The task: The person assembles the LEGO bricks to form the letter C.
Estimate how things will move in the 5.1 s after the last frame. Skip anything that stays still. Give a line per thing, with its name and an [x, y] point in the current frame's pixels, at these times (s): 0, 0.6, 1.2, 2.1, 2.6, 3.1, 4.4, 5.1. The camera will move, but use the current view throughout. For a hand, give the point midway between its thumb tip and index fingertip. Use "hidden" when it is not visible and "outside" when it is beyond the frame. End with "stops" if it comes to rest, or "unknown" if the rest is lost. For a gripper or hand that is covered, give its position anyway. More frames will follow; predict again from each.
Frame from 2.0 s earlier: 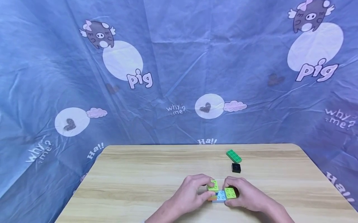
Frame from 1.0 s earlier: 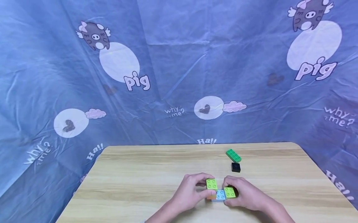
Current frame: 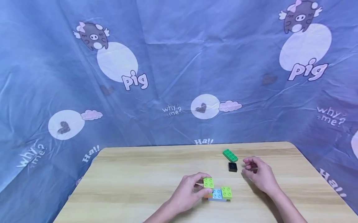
long green LEGO brick: [230, 155] [230, 155] [233, 154] [220, 178] [219, 179] [217, 181] stops
right hand: [248, 167] [235, 156] [238, 155] [224, 180] [222, 181] [222, 183] [213, 183] [213, 184]

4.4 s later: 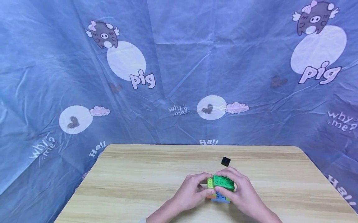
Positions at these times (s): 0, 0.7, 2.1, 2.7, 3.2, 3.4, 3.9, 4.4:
multicolored LEGO assembly: [220, 195] [220, 195] [222, 195] [222, 194] [220, 192] [213, 186] [208, 181] [207, 181]
long green LEGO brick: [224, 183] [223, 182] [224, 183] [224, 183] [223, 181] [215, 174] [209, 170] [208, 169]
small black LEGO brick: [225, 161] [225, 161] [225, 161] [225, 162] [221, 161] [219, 161] [218, 160] [223, 173]
left hand: [221, 187] [221, 187] [221, 188] [222, 188] [220, 186] [213, 179] [209, 174] [210, 170]
right hand: [219, 185] [218, 186] [233, 157] [224, 162] [222, 160] [219, 159] [220, 160] [223, 172]

